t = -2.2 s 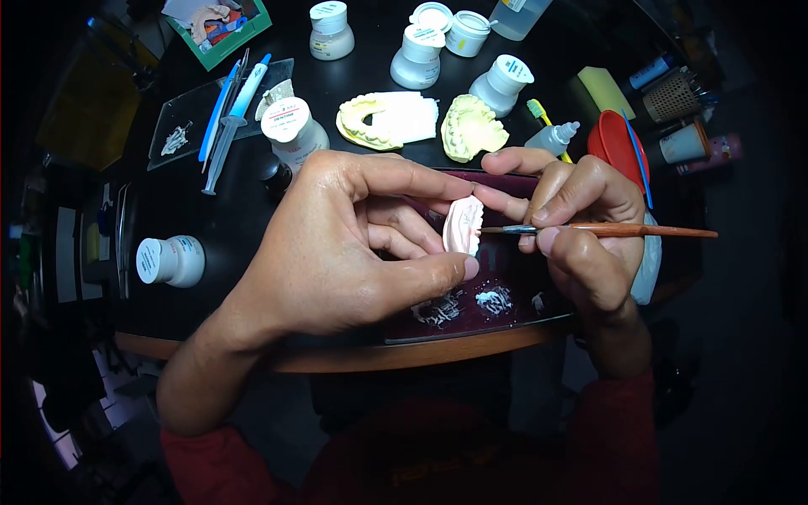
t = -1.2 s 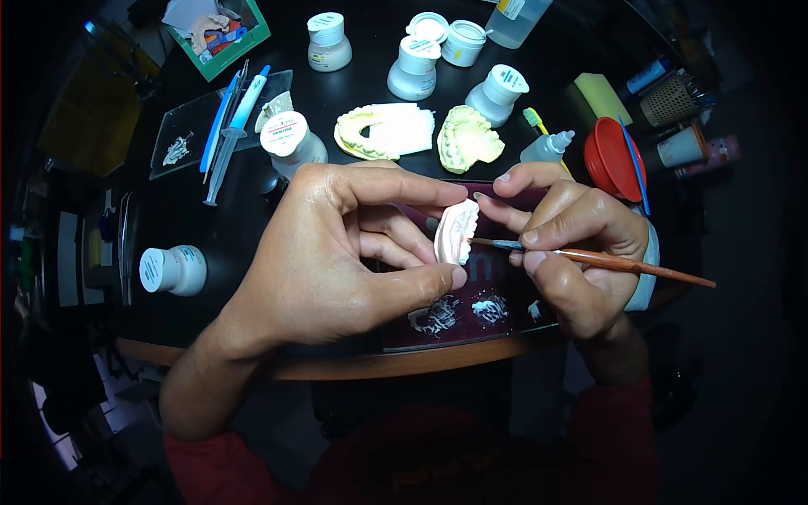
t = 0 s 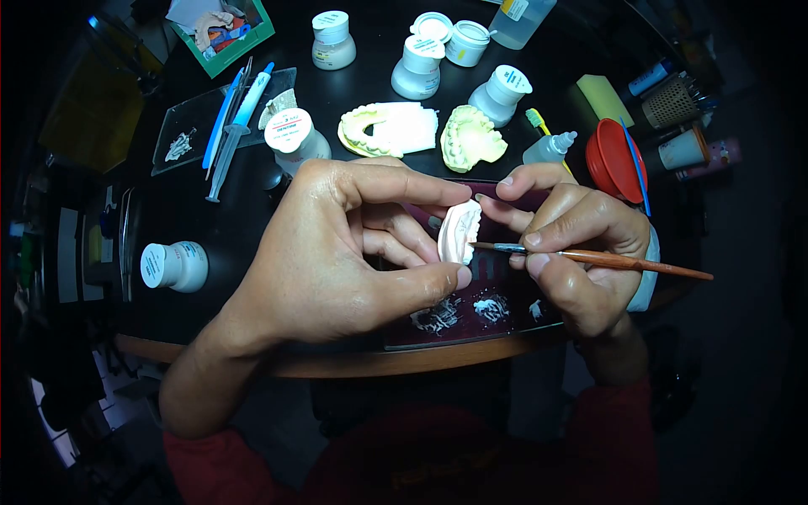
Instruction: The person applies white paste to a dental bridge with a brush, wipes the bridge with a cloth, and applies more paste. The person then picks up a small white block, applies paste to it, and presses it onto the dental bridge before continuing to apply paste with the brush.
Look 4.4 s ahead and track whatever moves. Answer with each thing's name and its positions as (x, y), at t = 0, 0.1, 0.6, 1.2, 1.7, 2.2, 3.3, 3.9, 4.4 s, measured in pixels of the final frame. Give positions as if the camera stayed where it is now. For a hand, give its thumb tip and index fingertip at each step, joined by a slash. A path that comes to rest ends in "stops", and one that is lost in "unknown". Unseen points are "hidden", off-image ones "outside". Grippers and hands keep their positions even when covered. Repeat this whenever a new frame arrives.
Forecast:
pale dental model with bridge: (458, 232) (457, 232) (458, 232) (466, 224) (449, 192) (350, 91) (423, 210) (424, 228) (427, 236)
wooden-handled brush: (593, 258) (593, 261) (594, 271) (603, 270) (648, 231) (621, 235) (601, 221) (570, 224) (567, 227)
folded white tissue: (408, 128) (408, 128) (408, 128) (408, 128) (408, 128) (408, 128) (439, 175) (433, 198) (418, 187)
left hand: (451, 278)/(463, 203) (452, 278)/(463, 202) (448, 278)/(465, 203) (448, 271)/(470, 191) (436, 245)/(448, 144) (350, 158)/(333, 42) (416, 242)/(429, 166) (424, 255)/(435, 185) (424, 259)/(439, 190)
right hand: (536, 258)/(532, 250) (536, 261)/(531, 249) (530, 271)/(535, 260) (543, 256)/(543, 250) (618, 184)/(599, 151) (571, 197)/(579, 191) (491, 177)/(534, 193) (491, 189)/(508, 214) (481, 197)/(498, 213)

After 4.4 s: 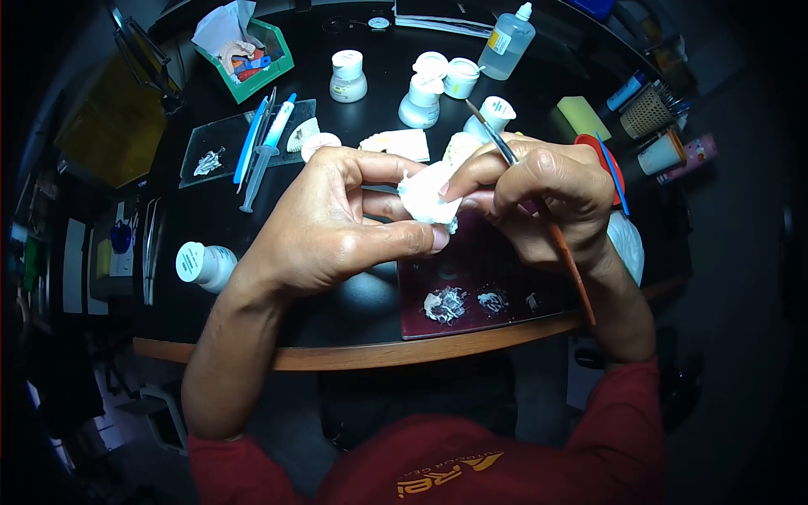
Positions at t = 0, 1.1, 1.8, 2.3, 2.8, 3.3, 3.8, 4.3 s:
pale dental model with bridge: (442, 225) (428, 168) (433, 181) (434, 186) (442, 182) (451, 221) (451, 231) (450, 232)
wooden-handled brush: (543, 210) (582, 281) (502, 354) (502, 353) (509, 351) (568, 261) (544, 285) (538, 293)
folded white tissue: (429, 196) (497, 216) stops
left hand: (442, 238)/(448, 194) (419, 207)/(422, 144) (454, 229)/(423, 155) (457, 234)/(429, 161) (430, 221)/(435, 157) (434, 252)/(454, 195) (430, 260)/(461, 200) (434, 263)/(461, 202)
right hand: (479, 195)/(492, 203) (590, 254)/(563, 216) (472, 337)/(472, 331) (470, 336)/(469, 330) (478, 337)/(478, 330) (539, 271)/(529, 245) (503, 275)/(505, 261) (496, 280)/(500, 268)

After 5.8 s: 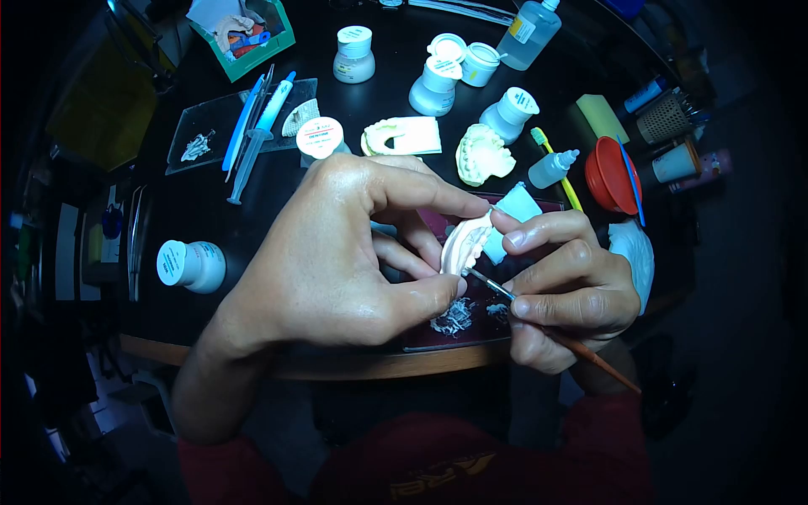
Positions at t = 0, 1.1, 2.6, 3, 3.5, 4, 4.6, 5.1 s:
pale dental model with bridge: (465, 246) (466, 247) (464, 249) (463, 249) (464, 249) (473, 233) (477, 210) (472, 201)
wooden-handled brush: (557, 332) (561, 328) (556, 333) (557, 333) (556, 335) (655, 277) (659, 191) (679, 313)
left hand: (444, 280)/(478, 211) (443, 280)/(479, 214) (443, 280)/(479, 214) (441, 281)/(481, 213) (441, 281)/(481, 213) (440, 264)/(476, 201) (459, 254)/(478, 173) (458, 252)/(466, 169)
right hand: (507, 320)/(512, 306) (510, 311)/(518, 298) (505, 327)/(511, 309) (507, 323)/(511, 309) (504, 320)/(506, 309) (618, 239)/(634, 235) (631, 186)/(632, 185) (663, 291)/(667, 288)

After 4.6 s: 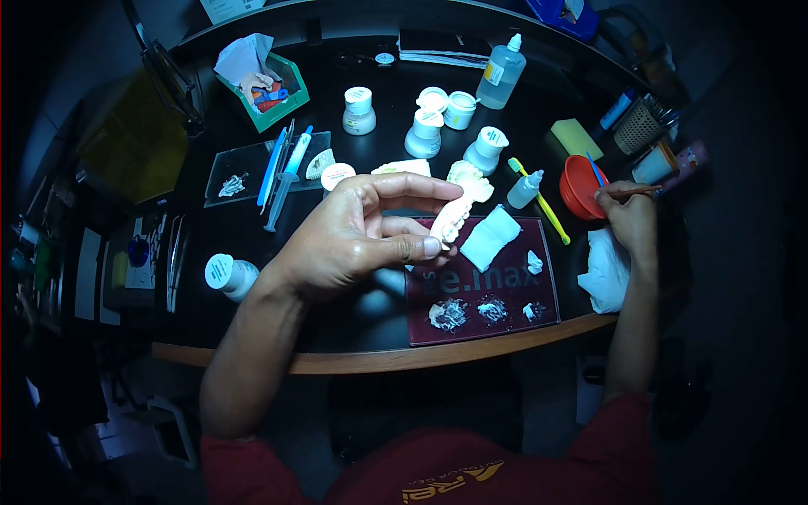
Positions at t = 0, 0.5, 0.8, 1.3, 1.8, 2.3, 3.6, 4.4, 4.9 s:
pale dental model with bridge: (451, 218) (447, 212) (438, 196) (434, 202) (450, 239) (456, 242) (464, 270) stops
wooden-handled brush: (627, 192) (665, 297) (676, 307) (531, 261) (537, 226) (546, 221) (531, 232) (526, 239) (525, 240)
folded white tissue: (490, 239) (490, 239) (490, 239) (483, 236) (459, 213) (464, 210) (456, 260) (451, 266) (450, 266)
left hand: (439, 246)/(452, 195) (438, 246)/(443, 193) (436, 225)/(432, 175) (435, 230)/(431, 180) (451, 259)/(449, 224) (450, 261)/(453, 229) (448, 280)/(467, 244) (447, 283)/(465, 254) (449, 283)/(464, 254)
right hand: (602, 193)/(603, 192) (645, 280)/(649, 277) (665, 280)/(662, 274) (496, 235)/(506, 226) (473, 224)/(483, 209) (482, 217)/(491, 203) (478, 251)/(485, 236) (473, 262)/(478, 246) (472, 264)/(479, 247)

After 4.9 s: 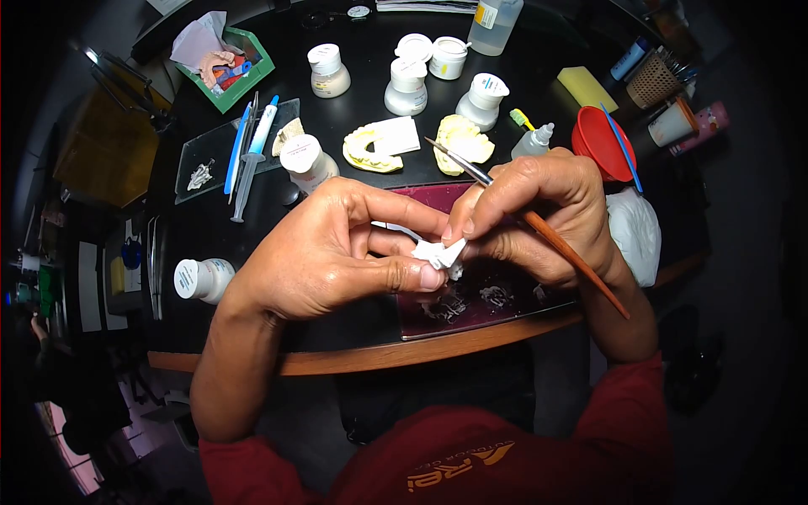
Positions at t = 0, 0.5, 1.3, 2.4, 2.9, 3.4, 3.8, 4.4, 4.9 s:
pale dental model with bridge: (452, 268) (451, 235) (428, 187) (444, 198) (444, 204) (444, 200) (442, 201) stops
wooden-handled brush: (535, 221) (605, 179) (506, 296) (557, 270) (568, 271) (563, 256) (559, 256) (557, 262) (553, 268)
folded white tissue: (439, 252) (504, 166) (470, 230) (476, 242) stops
left hand: (434, 281)/(455, 238) (439, 267)/(454, 205) (420, 232)/(429, 162) (429, 241)/(441, 167) (429, 249)/(447, 175) (422, 242)/(446, 169) (424, 239)/(445, 168) (425, 242)/(446, 171) (424, 247)/(444, 177)
right hand: (465, 252)/(472, 233) (527, 166)/(540, 149) (458, 294)/(450, 275) (509, 244)/(511, 237) (509, 242)/(516, 238) (505, 237)/(511, 231) (496, 243)/(501, 231) (494, 248)/(502, 234) (500, 250)/(498, 247)

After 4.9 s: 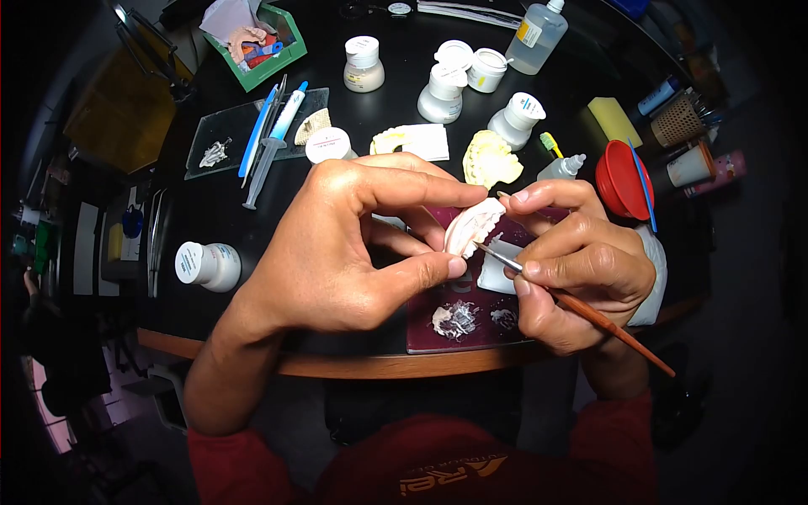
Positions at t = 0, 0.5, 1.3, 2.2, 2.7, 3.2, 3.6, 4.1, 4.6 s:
pale dental model with bridge: (473, 227) (471, 227) (466, 230) (462, 238) (459, 241) (460, 240) (469, 235) (485, 228) (493, 227)
wooden-handled brush: (577, 306) (577, 311) (568, 318) (564, 331) (558, 334) (558, 337) (594, 298) (617, 291) (610, 315)
left hand: (452, 267)/(483, 199) (451, 264)/(483, 199) (447, 266)/(481, 201) (440, 273)/(472, 211) (438, 274)/(472, 214) (436, 275)/(471, 211) (447, 245)/(470, 209) (454, 223)/(481, 204) (469, 245)/(488, 193)
right hand: (526, 280)/(529, 278) (530, 284)/(532, 281) (517, 292)/(520, 287) (506, 295)/(514, 294) (505, 295)/(511, 299) (505, 302)/(510, 307) (539, 275)/(550, 265) (559, 264)/(577, 251) (550, 276)/(574, 271)

